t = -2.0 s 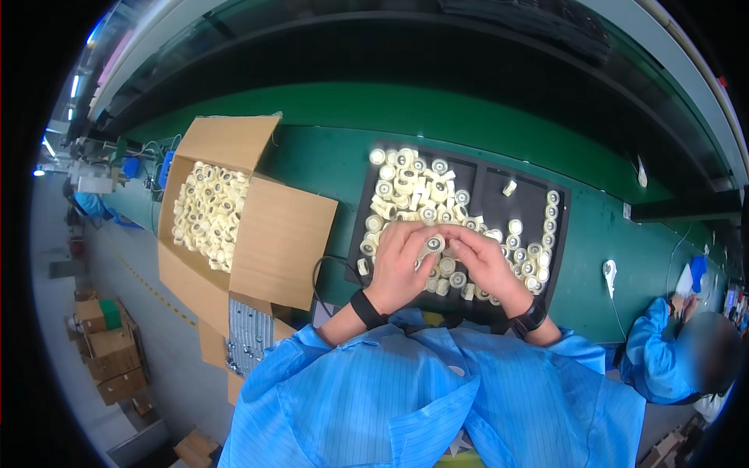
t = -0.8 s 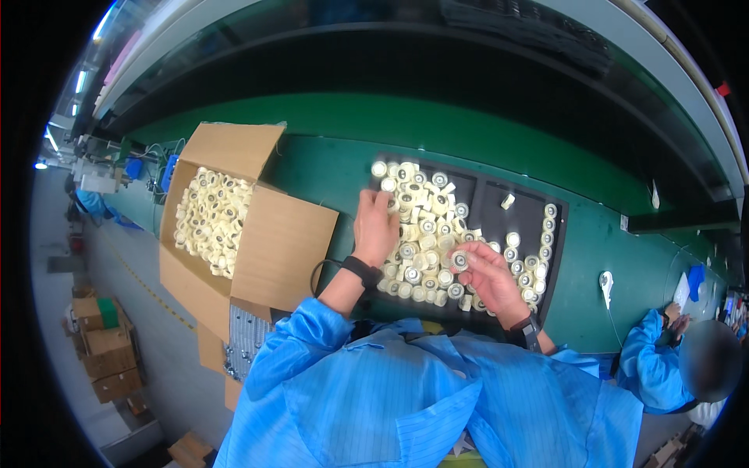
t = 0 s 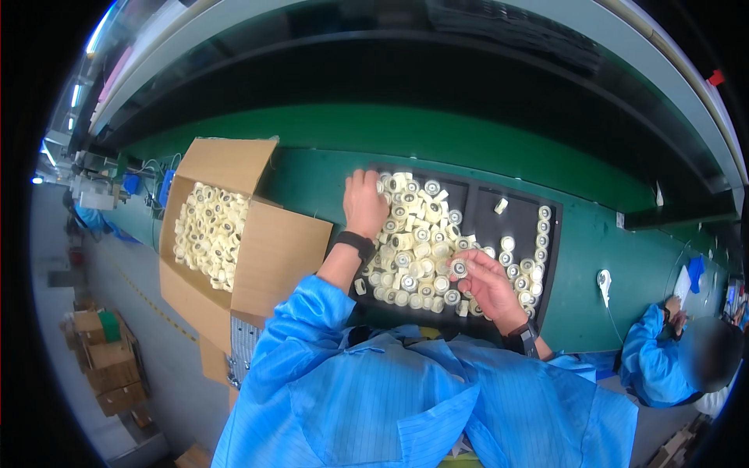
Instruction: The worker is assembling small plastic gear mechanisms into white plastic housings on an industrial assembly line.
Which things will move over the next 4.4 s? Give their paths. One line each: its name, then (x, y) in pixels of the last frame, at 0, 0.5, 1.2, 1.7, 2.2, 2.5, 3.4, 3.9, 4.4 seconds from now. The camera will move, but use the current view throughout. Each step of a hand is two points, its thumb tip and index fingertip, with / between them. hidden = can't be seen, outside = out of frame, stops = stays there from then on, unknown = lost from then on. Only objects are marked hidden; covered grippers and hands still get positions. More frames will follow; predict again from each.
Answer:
cream plastic gear: (455, 268) (454, 269) (455, 272) (454, 269) (454, 267) (462, 268) (464, 270) (462, 270) (478, 259)
cream plastic gear: (383, 202) (398, 235) (414, 266) (420, 251) hidden hidden hidden hidden hidden
cream plastic gear: hidden hidden hidden hidden hidden (388, 198) (394, 209) (413, 235) (407, 240)
left hand: (376, 194)/(377, 177) (382, 230)/(406, 217) (394, 255)/(424, 249) (417, 258)/(418, 245) (389, 210)/(381, 197) (386, 205)/(380, 194) (396, 217)/(392, 206) (391, 228)/(420, 221) (402, 236)/(412, 233)

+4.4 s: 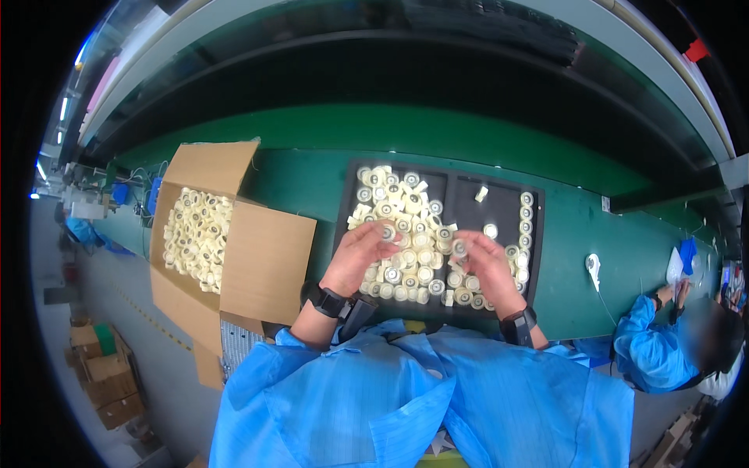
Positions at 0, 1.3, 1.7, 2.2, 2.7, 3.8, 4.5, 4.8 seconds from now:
cardboard box of cream gears: (215, 243) (215, 243) (215, 243) (215, 243) (215, 243) (228, 248) (231, 245) (216, 248)
cream plastic gear: (460, 248) (493, 229) hidden hidden hidden hidden hidden hidden
cream plastic gear: (387, 233) (352, 237) (351, 240) (351, 240) (351, 240) hidden hidden hidden
left hand: (381, 228)/(392, 225) (367, 259)/(362, 242) (371, 267)/(365, 251) (355, 279)/(349, 265) (342, 305)/(346, 302) (211, 300)/(196, 310) (196, 298)/(208, 285) (182, 297)/(193, 287)
right hand: (468, 242)/(457, 235) (497, 236)/(496, 222) (500, 240)/(502, 226) (554, 257)/(559, 245) (545, 251)/(546, 244) (291, 200)/(277, 167) (260, 207)/(250, 195) (259, 207)/(252, 197)

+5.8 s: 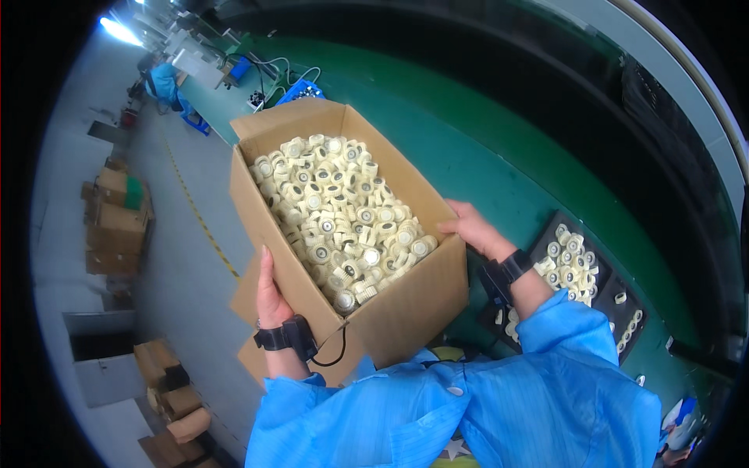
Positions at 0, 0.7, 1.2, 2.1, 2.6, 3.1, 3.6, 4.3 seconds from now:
handful of cream gears: hidden hidden hidden (392, 230) (405, 198) (480, 195) (489, 202) (489, 202)
right hand: (440, 226)/(429, 206) (383, 255)/(373, 204) (383, 255)/(382, 211) (391, 252)/(374, 225) (402, 204)/(393, 180) (476, 201)/(476, 178) (489, 206)/(491, 174) (372, 258)/(357, 214)

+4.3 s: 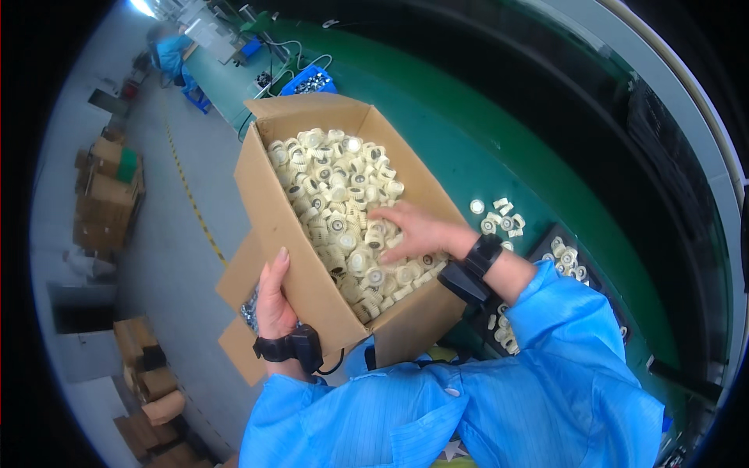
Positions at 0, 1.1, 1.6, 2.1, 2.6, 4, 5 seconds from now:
handful of cream gears: hidden (386, 239) (465, 160) (459, 180) (472, 179) stops
right hand: (383, 264)/(370, 218) (391, 250)/(374, 236) (459, 168)/(459, 153) (468, 198)/(462, 181) (427, 210)/(419, 182) (486, 217)/(480, 189) (454, 266)/(460, 254)

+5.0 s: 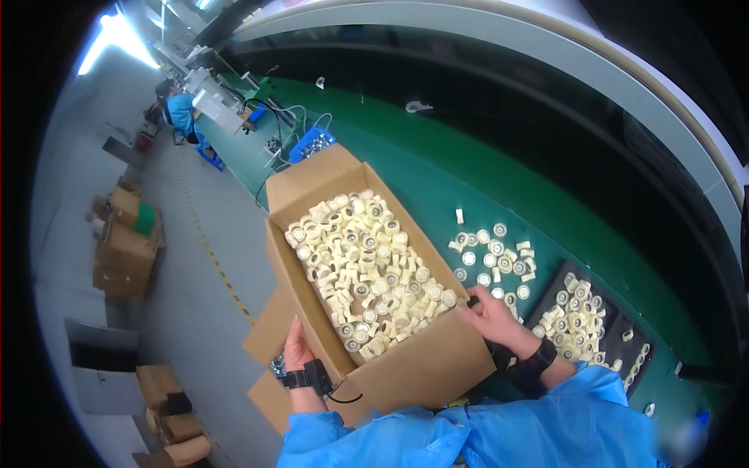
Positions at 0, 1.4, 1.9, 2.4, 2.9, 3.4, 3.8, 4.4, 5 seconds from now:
cardboard box of cream gears: (367, 284) (350, 279) (290, 368) (284, 355) (287, 345) (283, 350) stops
white plastic housing with wire: (415, 106) (415, 106) (415, 106) (415, 106) (415, 106) (415, 106) (415, 106) (528, 145) (564, 140)
left hand: (297, 319)/(301, 307) (301, 316)/(317, 306) (317, 452)/(322, 443) (294, 407)/(301, 403) (268, 407)/(265, 407) (410, 339)/(396, 291) (484, 159)/(474, 137) (518, 155)/(514, 146) (563, 152)/(552, 135)
right hand: (458, 311)/(465, 298) (454, 284)/(451, 281) (332, 337)/(333, 333) (310, 308)/(305, 304) (380, 337)/(374, 320) (583, 352)/(583, 337) (561, 318)/(560, 301) (591, 319)/(593, 296) (618, 296)/(619, 284)

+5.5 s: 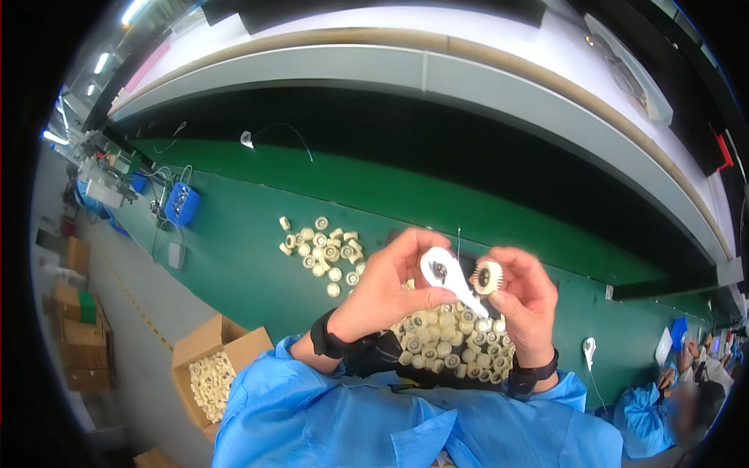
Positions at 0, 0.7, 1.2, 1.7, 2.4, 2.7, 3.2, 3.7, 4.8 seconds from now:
white plastic housing with wire: (447, 275) (445, 325) (440, 332) (441, 338) (441, 331) (503, 238) (493, 195) (519, 207) (519, 207)
cream plastic gear: (487, 277) (455, 327) (447, 341) (447, 343) (420, 339) (479, 238) (484, 191) (473, 186) hidden
white plastic housing with wire: (246, 138) (246, 138) (246, 138) (246, 138) (246, 138) (246, 138) (246, 138) hidden (372, 343)
left hand: (450, 299)/(446, 247) (445, 343)/(444, 299) (441, 353)/(445, 309) (443, 356)/(446, 318) (442, 346)/(438, 298) (397, 288)/(385, 244) (304, 201)/(299, 194) (332, 144)/(319, 143) (426, 333)/(422, 286)
right hand: (493, 296)/(493, 254) (463, 334)/(461, 303) (458, 348)/(459, 319) (460, 349)/(459, 315) (467, 355)/(465, 266) (495, 268)/(500, 206) (498, 206)/(495, 181) (451, 241)/(443, 222) (467, 306)/(451, 271)

